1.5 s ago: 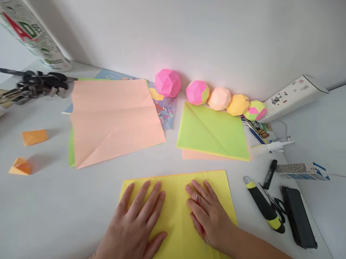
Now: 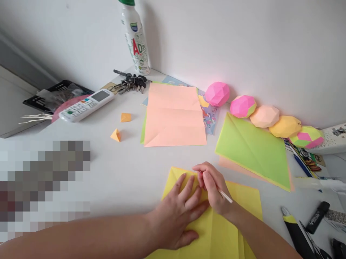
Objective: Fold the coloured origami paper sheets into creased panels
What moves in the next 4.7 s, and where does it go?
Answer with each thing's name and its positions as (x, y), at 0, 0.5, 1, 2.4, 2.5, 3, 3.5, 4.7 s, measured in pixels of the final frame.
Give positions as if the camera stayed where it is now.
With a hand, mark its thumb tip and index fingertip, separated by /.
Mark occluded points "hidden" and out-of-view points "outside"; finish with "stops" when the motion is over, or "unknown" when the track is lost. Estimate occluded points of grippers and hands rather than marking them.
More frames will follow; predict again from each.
red pen refill: (219, 190) (214, 182) (213, 181) (227, 174) (237, 179) (238, 191) stops
yellow paper sheet: (208, 224) (208, 215) (208, 216) (207, 222) (209, 225) stops
left hand: (201, 236)/(209, 200) (200, 234)/(203, 195) (200, 235)/(204, 197) (200, 236)/(203, 198) (200, 236)/(203, 199) (199, 237)/(203, 202) stops
right hand: (207, 173)/(195, 173) (197, 173)/(204, 180) (196, 173)/(203, 180) (211, 167)/(218, 174) (218, 169)/(225, 176) (220, 182)/(229, 188) stops

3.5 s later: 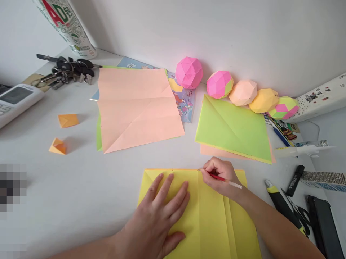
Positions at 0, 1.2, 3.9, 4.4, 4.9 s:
yellow paper sheet: (197, 222) (197, 222) hidden hidden outside
right hand: (202, 173)/(212, 177) (202, 173)/(212, 176) outside (269, 172)/(258, 163) (252, 170)/(241, 164)

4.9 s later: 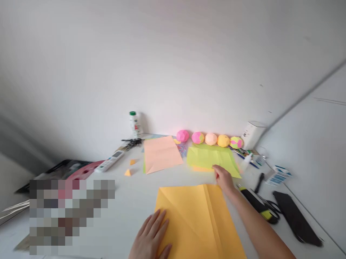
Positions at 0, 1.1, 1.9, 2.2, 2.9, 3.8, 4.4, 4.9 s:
yellow paper sheet: (213, 159) (159, 154) stops
orange paper sheet: (195, 222) (183, 214) (189, 222) (189, 223) (172, 175) (189, 207) (191, 197) (190, 192)
left hand: (168, 244)/(169, 221) (167, 236)/(165, 221) unknown
right hand: (214, 170)/(209, 169) (165, 150)/(168, 148) (224, 191)/(219, 193) (212, 203)/(209, 210) (221, 194)/(217, 188) (221, 225)/(217, 233) (209, 210)/(203, 206) (193, 212)/(182, 212)

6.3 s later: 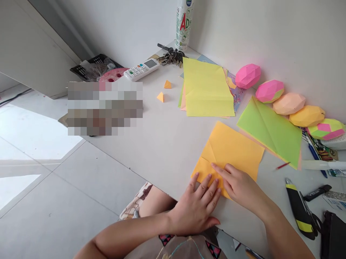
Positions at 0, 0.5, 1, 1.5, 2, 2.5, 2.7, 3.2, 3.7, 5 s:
orange paper sheet: (230, 160) (229, 159) (228, 157) (228, 157) (228, 158) (230, 159) (230, 160) (233, 162) (233, 165) (231, 167)
left hand: (221, 224)/(221, 190) (221, 223)/(221, 188) (220, 223)/(220, 189) (220, 221)/(220, 188) (217, 223)/(216, 189) (219, 231)/(206, 187) (220, 233)/(206, 188) (210, 198)/(201, 192) (208, 180)/(207, 180) (221, 188)/(238, 198)
right hand: (226, 177)/(212, 166) (216, 170)/(202, 160) (215, 170)/(200, 160) (214, 169)/(200, 160) (215, 170)/(200, 159) (216, 169)/(200, 159) (215, 170)/(200, 160) (214, 172)/(200, 160) (246, 186)/(244, 172) (254, 213)/(249, 200)

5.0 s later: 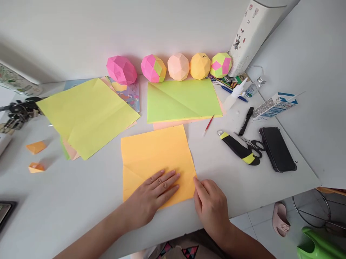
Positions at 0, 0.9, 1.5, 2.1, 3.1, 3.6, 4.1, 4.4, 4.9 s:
left hand: (160, 195)/(181, 188) (167, 196)/(180, 185) (178, 194)/(190, 182) (178, 194)/(190, 181) (179, 197)/(190, 183) (179, 198)/(190, 182) (172, 197)/(177, 175) (130, 207)/(131, 185) (147, 202)/(146, 180)
right hand: (200, 187)/(193, 178) (199, 186)/(192, 178) (199, 186)/(192, 180) (199, 186)/(193, 179) (199, 205)/(195, 194) (208, 202)/(203, 193) (187, 181)/(181, 170) (186, 182)/(177, 169) (185, 182)/(171, 174)

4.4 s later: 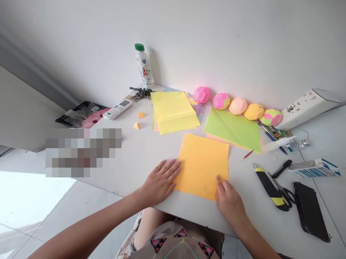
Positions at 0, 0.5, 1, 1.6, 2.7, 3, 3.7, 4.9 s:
left hand: (175, 183)/(182, 168) (187, 186)/(192, 171) (177, 186)/(182, 169) (171, 184)/(182, 169) (182, 185)/(180, 171) (177, 185)/(178, 165) (171, 200)/(181, 186) (165, 199)/(175, 192)
right hand: (219, 188)/(215, 175) (219, 188)/(210, 176) (188, 203)/(183, 191) (193, 205)/(187, 194) (206, 188)/(202, 184) (205, 186)/(200, 181) (206, 185)/(200, 179) (225, 197)/(221, 194)

